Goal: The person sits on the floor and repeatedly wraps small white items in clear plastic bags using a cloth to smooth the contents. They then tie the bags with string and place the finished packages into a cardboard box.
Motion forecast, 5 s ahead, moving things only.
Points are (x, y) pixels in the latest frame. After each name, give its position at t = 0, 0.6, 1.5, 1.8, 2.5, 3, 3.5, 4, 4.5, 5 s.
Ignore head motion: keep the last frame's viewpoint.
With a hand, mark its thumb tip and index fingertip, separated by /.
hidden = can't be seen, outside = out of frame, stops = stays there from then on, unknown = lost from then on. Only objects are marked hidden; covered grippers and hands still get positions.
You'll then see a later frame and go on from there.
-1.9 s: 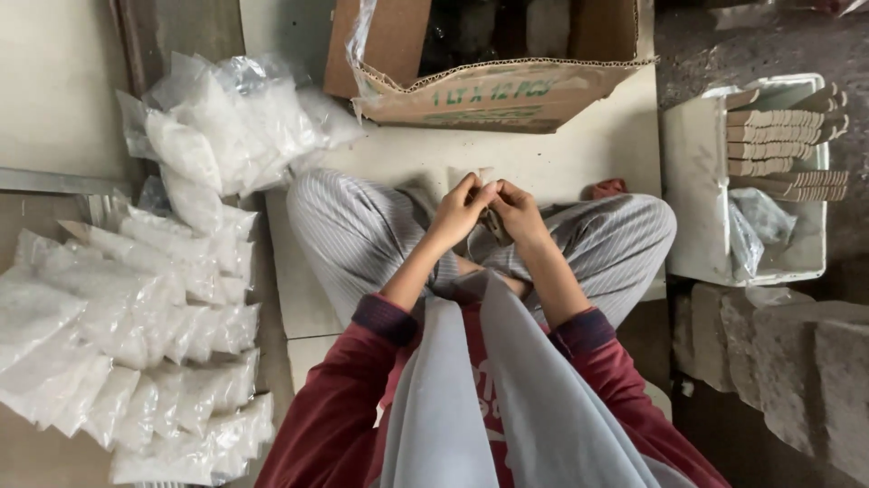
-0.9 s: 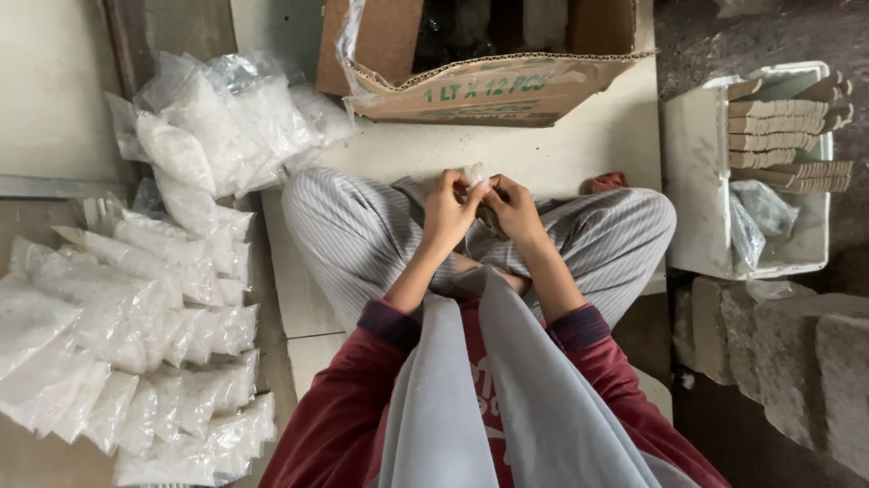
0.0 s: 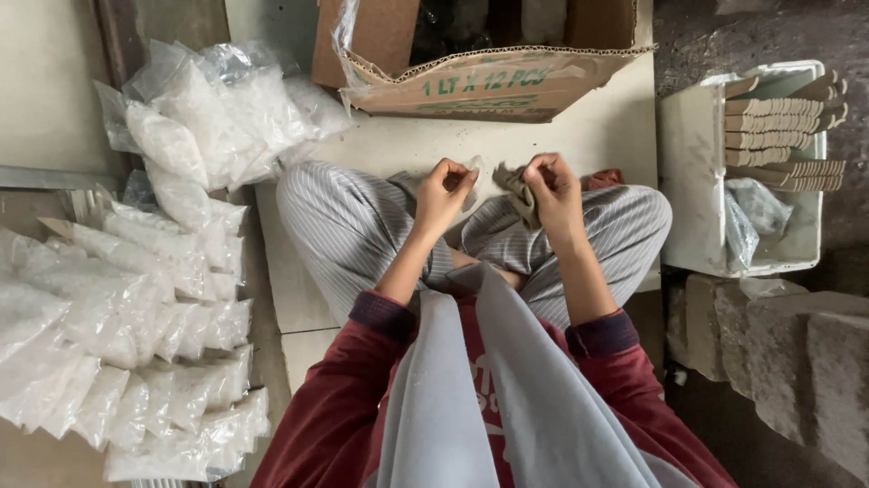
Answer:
clear bag of white granules: (467, 183) (460, 196) (472, 215) (468, 227) (469, 230) (453, 251) (443, 259) (444, 264) (459, 270) (471, 295)
beige cloth: (516, 194) (484, 155) (502, 172) (506, 202) (517, 244) (521, 262) (502, 271) (520, 243) (516, 248) (528, 251)
left hand: (476, 172)/(466, 176) (465, 170)/(457, 175) (482, 173)/(482, 175) (483, 174)/(485, 182) (469, 201)/(463, 209) (457, 205)/(448, 220) (460, 205)/(439, 233) (460, 202)/(440, 242) (475, 211)/(465, 238) (500, 255)/(481, 266)
right hand: (526, 168)/(526, 167) (478, 195)/(458, 180) (498, 209)/(492, 197) (505, 204)/(509, 211) (513, 198)/(513, 174) (515, 219)/(486, 181) (499, 239)/(487, 192) (519, 217)/(521, 192) (497, 257)/(500, 199) (493, 259)/(481, 235)

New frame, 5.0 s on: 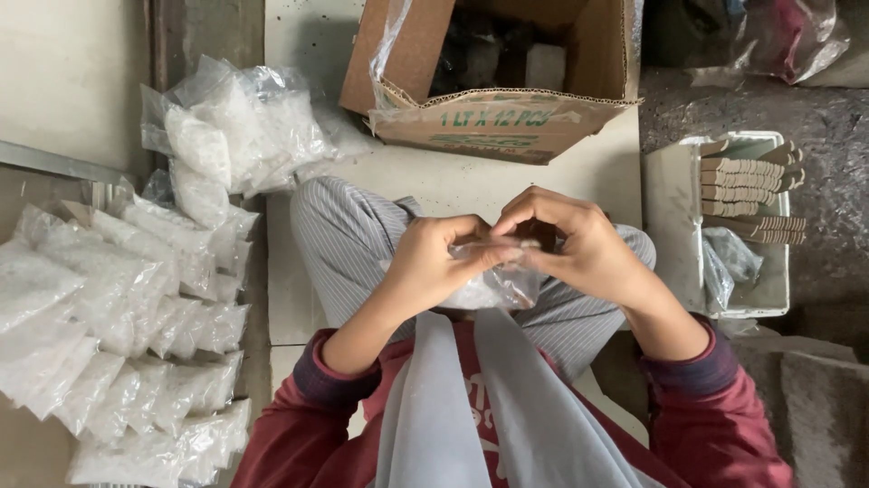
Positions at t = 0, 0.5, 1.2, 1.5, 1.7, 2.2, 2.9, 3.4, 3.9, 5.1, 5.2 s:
clear bag of white granules: (482, 281) (480, 277) (484, 296) (482, 288) (490, 285) (483, 264) (466, 253) (461, 264) (452, 277) (464, 271) (465, 272)
beige cloth: (535, 244) (529, 239) (525, 250) (531, 240) (536, 235) (526, 250) (522, 256) (511, 247) (514, 262) (501, 273) (503, 277)
left hand: (512, 243)/(491, 256) (508, 250)/(492, 261) (507, 267)/(496, 275) (526, 263)/(478, 286) (526, 250)/(500, 274) (503, 223)/(497, 246) (487, 194)/(476, 225) (494, 198)/(473, 224) (496, 222)/(444, 263) (501, 222)/(485, 241) (501, 222)/(484, 242)
right hand: (503, 250)/(494, 228) (510, 235)/(522, 243) (502, 270)/(497, 247) (506, 246)/(509, 239) (518, 242)/(521, 220) (521, 243)/(511, 233) (500, 256)/(497, 246) (507, 250)/(502, 236) (508, 254)/(500, 214) (505, 276)/(489, 208) (508, 278)/(490, 208)

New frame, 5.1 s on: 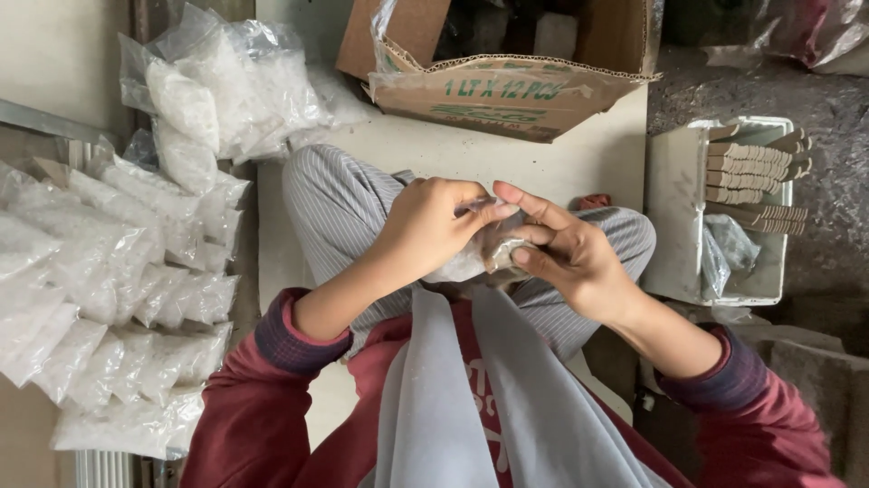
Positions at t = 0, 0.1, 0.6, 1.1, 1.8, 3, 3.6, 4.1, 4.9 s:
clear bag of white granules: (466, 253) (468, 255) (478, 240) (488, 226) (474, 198) (464, 165) (493, 164) (462, 193) (460, 191)
beige cloth: (505, 258) (507, 262) (504, 252) (526, 244) (521, 97) (519, 149) (560, 170) (564, 217) (493, 205)
left hand: (507, 204)/(488, 223) (507, 204)/(488, 224) (507, 198)/(477, 218) (496, 188)/(481, 201) (448, 136)/(486, 140) (389, 157)/(442, 141) (401, 123)/(415, 110) (417, 149)/(470, 119) (406, 154)/(463, 122)
right hand: (509, 261)/(495, 188) (512, 263)/(497, 189) (509, 263)/(495, 176) (556, 224)/(544, 162) (521, 155)/(508, 121) (540, 156)/(516, 142) (598, 166)/(580, 152) (621, 216)/(607, 203) (480, 250)/(478, 214)

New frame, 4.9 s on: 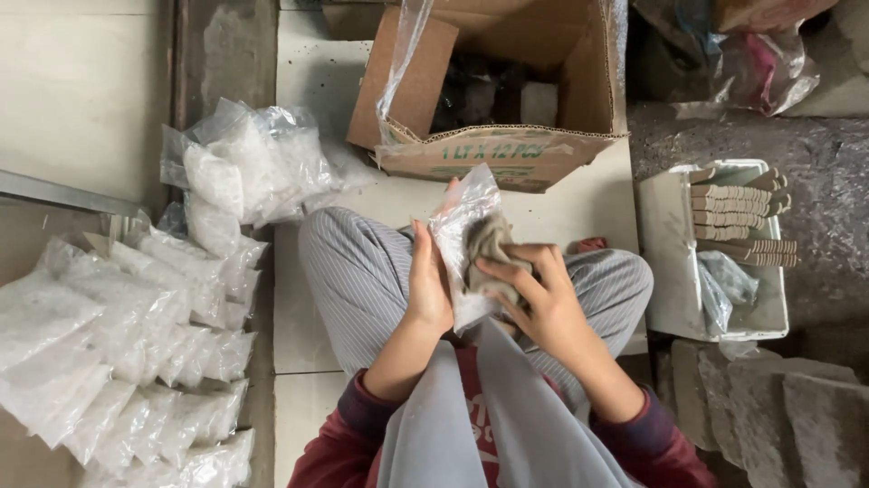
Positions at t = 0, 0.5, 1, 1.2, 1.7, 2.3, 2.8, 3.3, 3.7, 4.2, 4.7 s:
clear bag of white granules: (462, 241) (482, 263) (435, 206) (445, 216) (453, 226) (441, 215) (473, 235) (447, 213) (309, 239) outside outside
beige cloth: (492, 252) (525, 199) (487, 254) (522, 241) (504, 244) (485, 291) (512, 196) (521, 262) (402, 242) (182, 464) (235, 410)
left hand: (412, 212)/(460, 182) (475, 234)/(512, 226) (397, 188)/(445, 171) (402, 188)/(440, 171) (419, 194)/(466, 182) (400, 191)/(449, 171) (469, 220)/(471, 203) (436, 199)/(431, 190) (297, 243)/(297, 228) outside outside
right hand: (483, 294)/(479, 261) (516, 214)/(528, 195) (477, 302)/(468, 282) (519, 274)/(519, 278) (502, 276)/(495, 262) (515, 310)/(505, 296) (515, 233)/(508, 194) (507, 263)/(504, 236) (375, 259)/(365, 234) outside (232, 431)/(179, 417)

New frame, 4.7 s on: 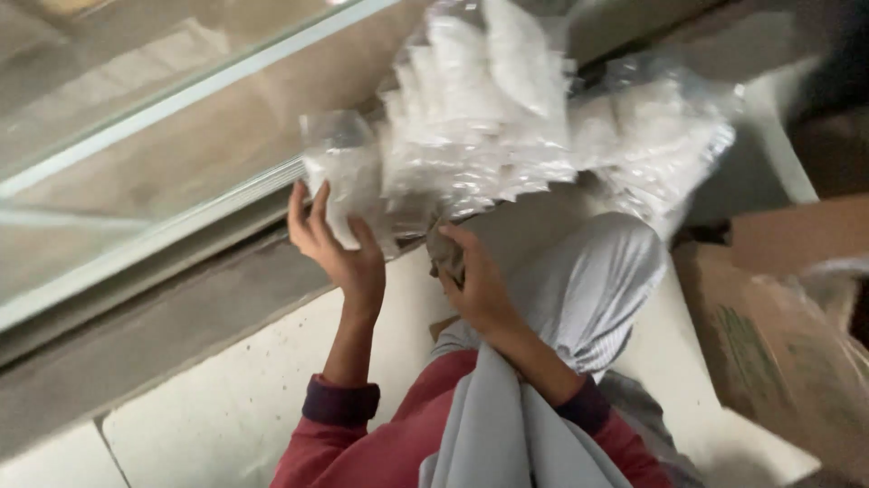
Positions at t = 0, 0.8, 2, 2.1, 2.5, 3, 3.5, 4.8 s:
beige cloth: (445, 251) (681, 388) hidden hidden (675, 396) (675, 396) (675, 396) (687, 392)
clear bag of white granules: outside outside (750, 298) (752, 297) (833, 351) outside outside (647, 346)
left hand: (356, 213)/(330, 183) (835, 415)/outside (817, 380)/(847, 410) (824, 380)/(846, 408) (840, 389)/(851, 406) (838, 410)/outside outside (701, 362)/(672, 354)
right hand: (444, 268)/(449, 221) (689, 417)/(700, 409) (772, 325)/(760, 323) (781, 323)/(770, 320) outside outside outside (673, 384)/(672, 383)

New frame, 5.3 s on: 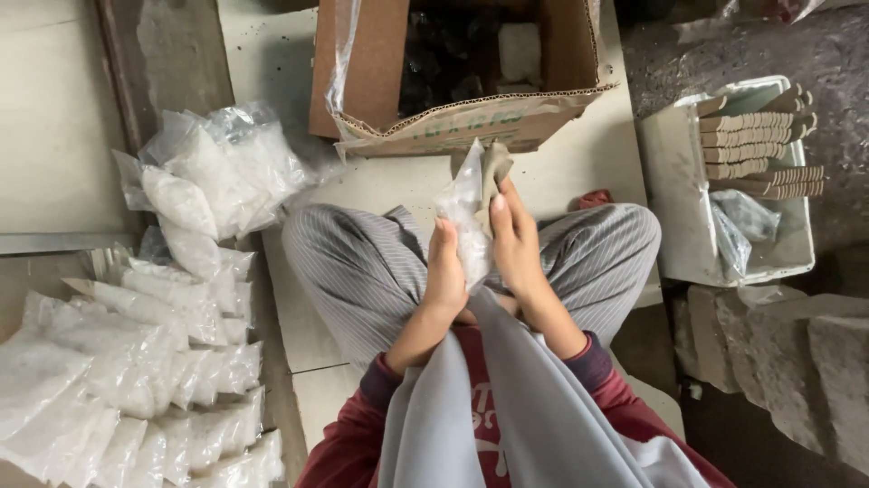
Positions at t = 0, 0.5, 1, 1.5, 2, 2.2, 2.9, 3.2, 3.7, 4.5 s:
beige cloth: (494, 183) (491, 204) (461, 213) (479, 200) (509, 224) (522, 220) (465, 268) (444, 239) (439, 274) (515, 241)
clear bag of white granules: (464, 217) (450, 185) (434, 213) (458, 222) (457, 196) (480, 165) (455, 212) (456, 266) (428, 198) (476, 230)
left hand: (447, 205)/(465, 188) (422, 212)/(452, 191) (402, 217)/(438, 195) (421, 223)/(467, 202) (415, 202)/(418, 171) (448, 231)/(409, 193) (411, 235)/(448, 189) (411, 233)/(430, 182) (400, 212)/(462, 192) (424, 230)/(459, 193)
right hand: (495, 197)/(493, 170) (465, 277)/(454, 251) (467, 234)/(464, 174) (479, 233)/(462, 180) (516, 235)/(507, 210) (521, 225)/(526, 228) (488, 317)/(462, 271) (486, 259)/(460, 182) (463, 294)/(455, 232) (539, 257)/(507, 242)

